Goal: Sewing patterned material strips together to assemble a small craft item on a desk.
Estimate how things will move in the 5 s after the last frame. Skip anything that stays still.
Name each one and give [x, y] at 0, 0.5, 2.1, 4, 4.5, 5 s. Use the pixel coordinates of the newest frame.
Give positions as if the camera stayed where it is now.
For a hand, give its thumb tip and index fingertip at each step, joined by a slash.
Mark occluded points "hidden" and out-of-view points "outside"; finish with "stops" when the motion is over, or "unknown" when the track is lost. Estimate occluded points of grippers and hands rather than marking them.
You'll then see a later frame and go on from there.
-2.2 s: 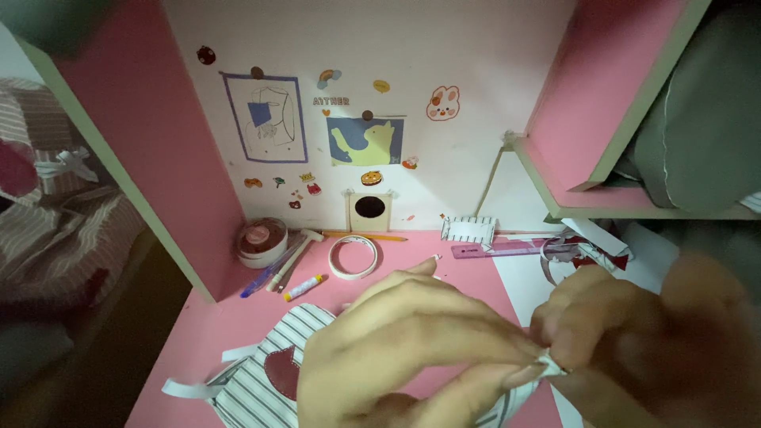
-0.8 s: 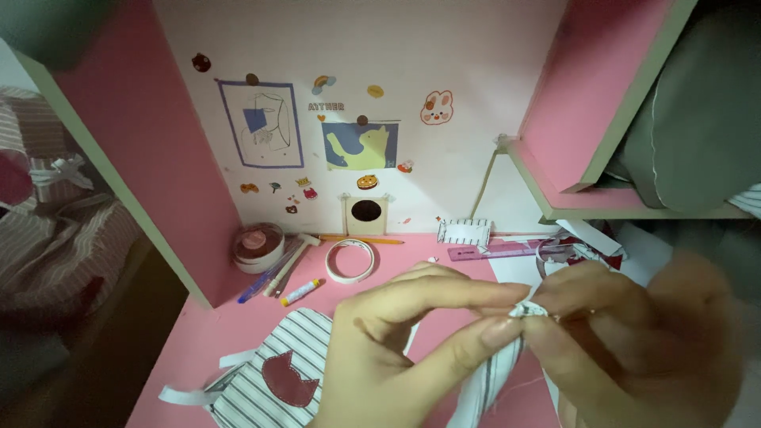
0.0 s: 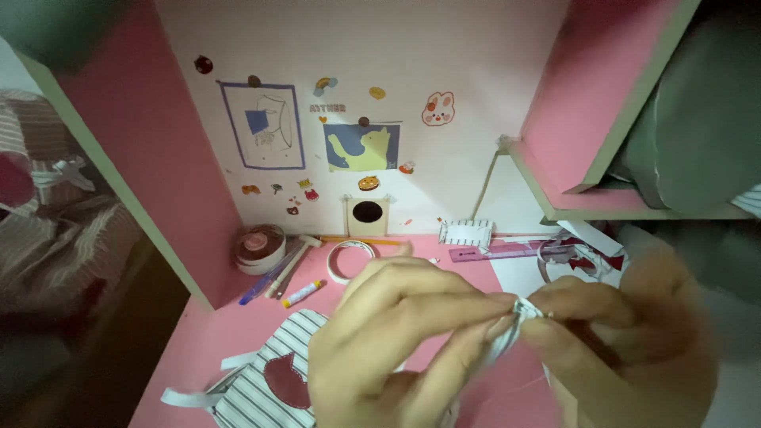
striped fabric strip with white ribbon: [501, 341] [475, 372] [483, 387] [336, 277] [340, 268] [306, 267]
left hand: [507, 309]/[505, 301] [490, 311]/[476, 278] [501, 308]/[502, 297] [191, 228]/[211, 220] [281, 212]/[287, 202] [205, 215]/[220, 203]
right hand: [534, 327]/[609, 325] [567, 338]/[513, 307] [530, 299]/[541, 276] unknown

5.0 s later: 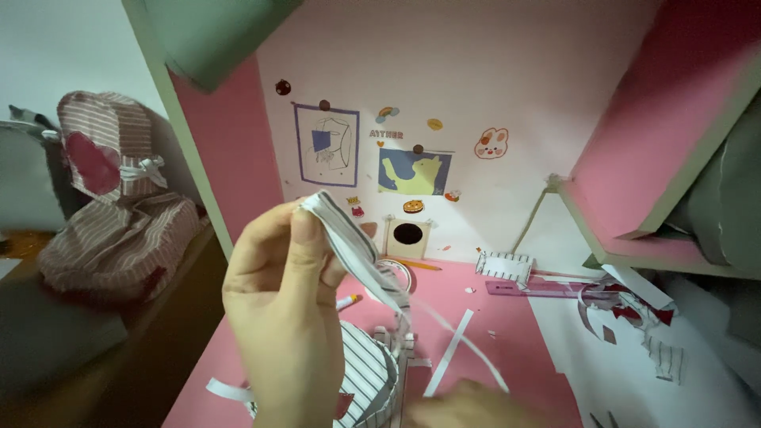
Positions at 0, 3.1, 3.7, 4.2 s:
striped fabric strip with white ribbon: [378, 276] outside outside [512, 388]
left hand: [303, 220]/[311, 211] [541, 367]/[501, 356] [631, 331]/[597, 306] [580, 287]/[578, 277]
right hand: [407, 423]/[415, 427] outside outside [567, 418]/outside

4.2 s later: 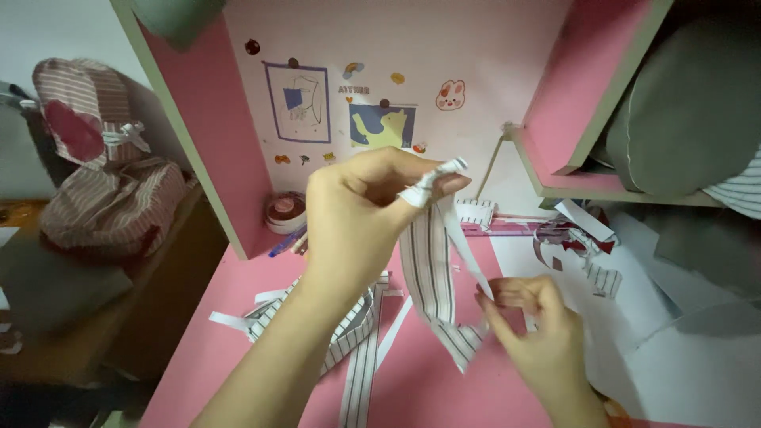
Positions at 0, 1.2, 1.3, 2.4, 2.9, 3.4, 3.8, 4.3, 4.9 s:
striped fabric strip with white ribbon: [428, 273] [435, 292] [457, 305] [474, 349] [432, 336] [405, 312] [416, 318] [420, 326] [447, 311]
sewing needle with thread: hidden hidden hidden [552, 305] hidden hidden hidden [480, 359] [479, 358]
left hand: [450, 181]/[448, 173] [485, 233]/[478, 218] [505, 246]/[491, 230] [495, 297]/[487, 294] [440, 287]/[439, 281] [407, 263]/[409, 257] [429, 307]/[431, 296] [429, 318]/[436, 306] [427, 317]/[438, 316]
right hand: [483, 305]/[519, 311] [729, 266]/[748, 278] [662, 262]/[669, 255] [502, 320]/[510, 301] [599, 279]/[604, 281] unknown

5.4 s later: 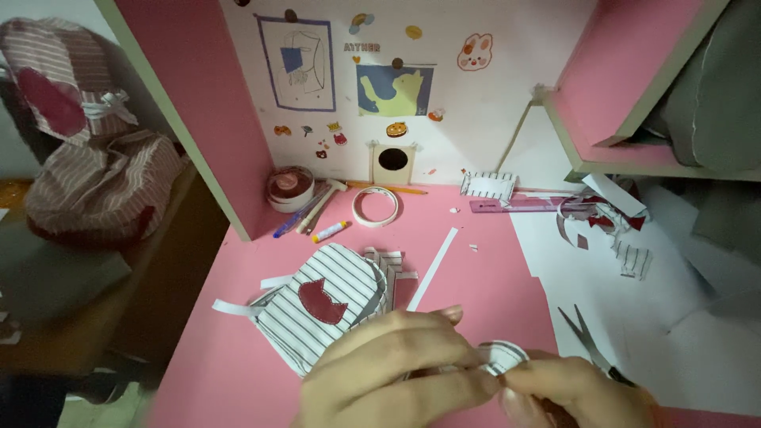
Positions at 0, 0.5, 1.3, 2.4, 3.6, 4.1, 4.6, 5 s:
striped fabric strip with white ribbon: [497, 358] [482, 356] [488, 344] [423, 389] [425, 389] [428, 391] [433, 379] [426, 354]
left hand: [450, 401]/[497, 389] [447, 405]/[483, 391] [479, 380]/[488, 374] [447, 321]/[465, 309] [446, 324]/[459, 310] [447, 322]/[460, 308] [447, 313]/[458, 298] [440, 301]/[445, 296]
right hand: [526, 387]/[498, 373] [512, 396]/[485, 371] [517, 373]/[496, 353] [479, 333]/[467, 308] [473, 323]/[465, 305] [474, 325]/[463, 306] [464, 319]/[469, 309] [458, 313]/[458, 304]

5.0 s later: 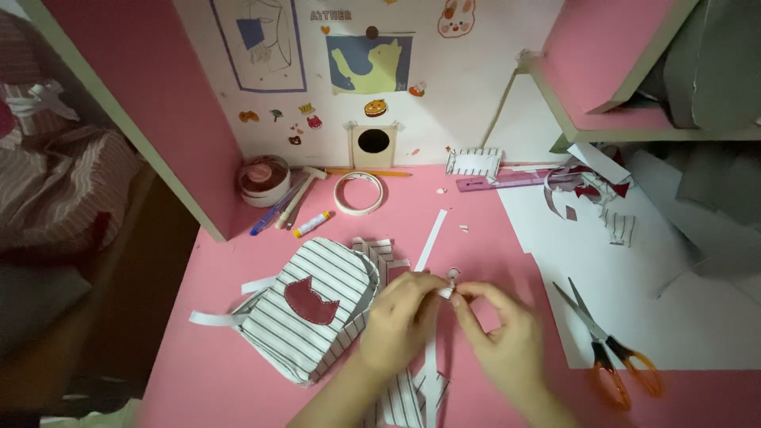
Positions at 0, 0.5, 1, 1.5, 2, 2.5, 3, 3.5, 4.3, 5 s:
striped fabric strip with white ribbon: [428, 347] [416, 343] [414, 338] [409, 307] [415, 320] [414, 326] [437, 328] [438, 328] [436, 347] [434, 323]
left hand: [439, 291]/[444, 286] [432, 287]/[437, 279] [424, 282]/[428, 276] [405, 266]/[406, 258] [422, 279]/[423, 275] [422, 286]/[422, 282] [449, 316]/[449, 310] [450, 316]/[448, 314] [454, 333]/[448, 328] [456, 294]/[447, 300]
right hand: [458, 301]/[456, 291] [452, 297]/[449, 289] [453, 305]/[445, 292] [478, 331]/[470, 326] [464, 316]/[462, 315] [610, 391]/[618, 377] [463, 291]/[459, 293] [629, 219]/[625, 212] [697, 172]/[695, 166] [467, 290]/[507, 285]

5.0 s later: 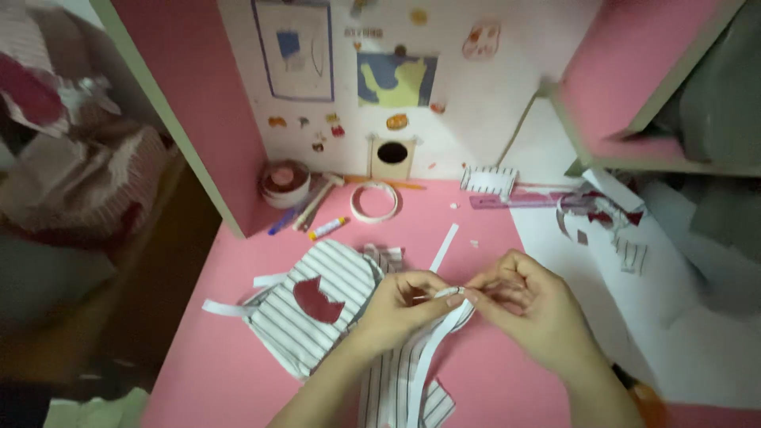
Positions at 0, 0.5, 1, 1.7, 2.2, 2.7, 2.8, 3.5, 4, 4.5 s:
striped fabric strip with white ribbon: [438, 327] [513, 258] [518, 287] [520, 350] [502, 377] [522, 380] [536, 382] [522, 361] [516, 367] [521, 377]
left hand: [460, 300]/[451, 306] [572, 199]/[563, 194] [510, 256]/[515, 242] [536, 346]/[531, 322] [505, 350]/[499, 343] [540, 361]/[527, 354] [559, 365]/[548, 357] [568, 362]/[566, 367] [567, 359]/[584, 365] [570, 367]/[564, 359]
right hand: [471, 298]/[511, 296] [577, 217]/[640, 234] [569, 278]/[627, 298] [549, 369]/[642, 404] unknown

